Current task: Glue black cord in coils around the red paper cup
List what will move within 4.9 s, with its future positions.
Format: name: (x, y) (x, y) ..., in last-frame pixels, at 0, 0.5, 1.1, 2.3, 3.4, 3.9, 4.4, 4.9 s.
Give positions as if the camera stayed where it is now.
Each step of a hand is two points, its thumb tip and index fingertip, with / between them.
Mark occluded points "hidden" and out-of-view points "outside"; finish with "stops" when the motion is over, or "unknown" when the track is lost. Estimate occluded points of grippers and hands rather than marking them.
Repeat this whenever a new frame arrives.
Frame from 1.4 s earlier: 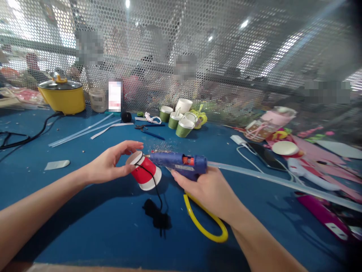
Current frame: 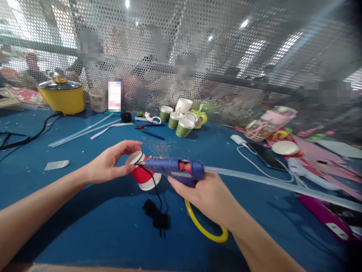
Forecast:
red paper cup: (144, 173) (144, 172) (144, 173) (142, 173) (146, 183) (150, 193) (149, 203) (148, 210)
black cord: (157, 213) (157, 213) (157, 213) (156, 214) (160, 188) (149, 173) (149, 176) (148, 180)
blue hot glue gun: (177, 168) (179, 160) (177, 157) stops
left hand: (135, 166)/(142, 146) (135, 167)/(142, 146) (135, 167)/(142, 146) (133, 168)/(142, 147) (138, 177)/(147, 156) (141, 182)/(150, 160) (138, 187)/(150, 163) (137, 189)/(154, 163)
right hand: (172, 178)/(174, 184) (172, 169)/(171, 174) (171, 166)/(178, 176) (145, 179)/(152, 171) (154, 164)/(156, 170) (156, 166)/(156, 171) (155, 170)/(157, 176) (153, 175)/(148, 177)

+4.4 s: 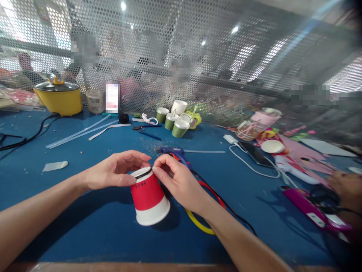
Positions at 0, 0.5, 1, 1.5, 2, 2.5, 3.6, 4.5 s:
red paper cup: (149, 197) (149, 203) (138, 195) (136, 195) (135, 197) (141, 193) (145, 193) (141, 195)
black cord: (148, 173) (148, 177) (147, 176) (146, 177) (143, 179) (147, 174) (143, 177) (145, 178)
left hand: (138, 182)/(149, 161) (138, 184)/(153, 160) (136, 181)/(150, 161) (137, 181)/(148, 164) (144, 186)/(152, 169) (146, 185)/(152, 163) (145, 187)/(152, 159) (137, 183)/(150, 167)
right hand: (154, 167)/(156, 172) (152, 171)/(148, 173) (152, 174)/(151, 177) (152, 175)/(149, 178) (150, 176)/(147, 180) (155, 171)/(148, 170) (151, 173)/(145, 177) (150, 174)/(147, 172)

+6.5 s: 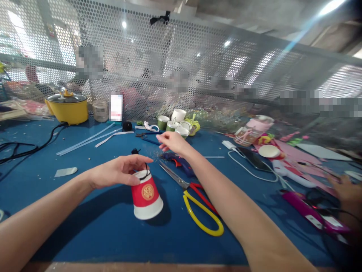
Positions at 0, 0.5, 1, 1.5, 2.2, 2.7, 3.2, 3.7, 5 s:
red paper cup: (146, 196) (153, 188) (152, 193) (144, 178) (149, 185) (148, 182) stops
black cord: (146, 169) (146, 169) (156, 178) (155, 191) (156, 184) stops
blue hot glue gun: (175, 159) (175, 159) (175, 159) (175, 159) (177, 155) (184, 156) (179, 167) stops
left hand: (142, 184)/(152, 163) (149, 179)/(154, 161) (147, 186)/(157, 165) (141, 171)/(146, 154) (143, 178)/(151, 160) (142, 174)/(148, 158) stops
right hand: (157, 136)/(157, 141) (182, 163)/(182, 164) (160, 179)/(152, 173) (162, 204)/(161, 216) (181, 164)/(181, 159) (175, 169)/(175, 171) (172, 177)/(182, 189) stops

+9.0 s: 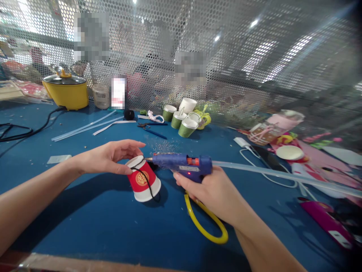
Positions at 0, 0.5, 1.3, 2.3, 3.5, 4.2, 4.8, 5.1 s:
red paper cup: (143, 179) (143, 180) (143, 181) (143, 184) (142, 185) (145, 192) (159, 201) (156, 199)
black cord: (150, 187) (150, 187) (150, 187) (146, 171) (146, 171) (146, 168) (149, 179) (151, 173)
blue hot glue gun: (185, 164) (181, 163) (180, 150) (181, 153) stops
left hand: (134, 173)/(147, 147) (131, 173)/(146, 145) (133, 173)/(147, 148) (134, 177)/(150, 152) (135, 178)/(150, 152) (137, 184)/(153, 160) (151, 204)/(157, 170) (152, 200)/(158, 168)
right hand: (175, 172)/(183, 185) (174, 172)/(180, 182) (181, 150)/(188, 157) (153, 172)/(154, 172) (154, 163)/(153, 167) (154, 163)/(147, 162) (154, 166)/(150, 166) (157, 166)/(153, 167)

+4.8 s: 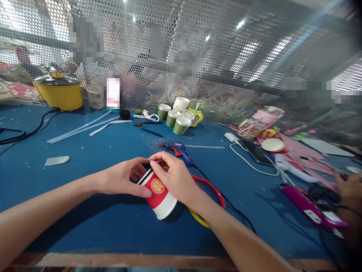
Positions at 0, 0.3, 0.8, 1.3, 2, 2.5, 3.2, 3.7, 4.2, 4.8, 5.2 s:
red paper cup: (158, 193) (155, 192) (148, 188) (147, 188) (146, 189) (143, 184) (139, 179) (137, 182) (137, 182) (135, 176) (135, 167)
black cord: (148, 174) (150, 168) (147, 168) (145, 171) (144, 168) (140, 167) (136, 163) (136, 167) (134, 166) (141, 167) (155, 191)
left hand: (151, 196)/(155, 165) (152, 192)/(156, 163) (141, 192)/(154, 158) (141, 192)/(154, 157) (145, 183)/(150, 157) (141, 183)/(149, 152) (138, 171)/(144, 145) (133, 170)/(145, 148) (135, 173)/(145, 148) (132, 166)/(142, 148) (130, 161)/(140, 142)
right hand: (153, 162)/(148, 162) (155, 161)/(152, 162) (155, 165)/(152, 169) (152, 166)/(144, 164) (153, 164)/(144, 167) (151, 164)/(141, 164) (146, 160)/(137, 161) (142, 165)/(131, 164) (143, 164)/(134, 162) (148, 170)/(148, 174) (165, 169)/(161, 176)

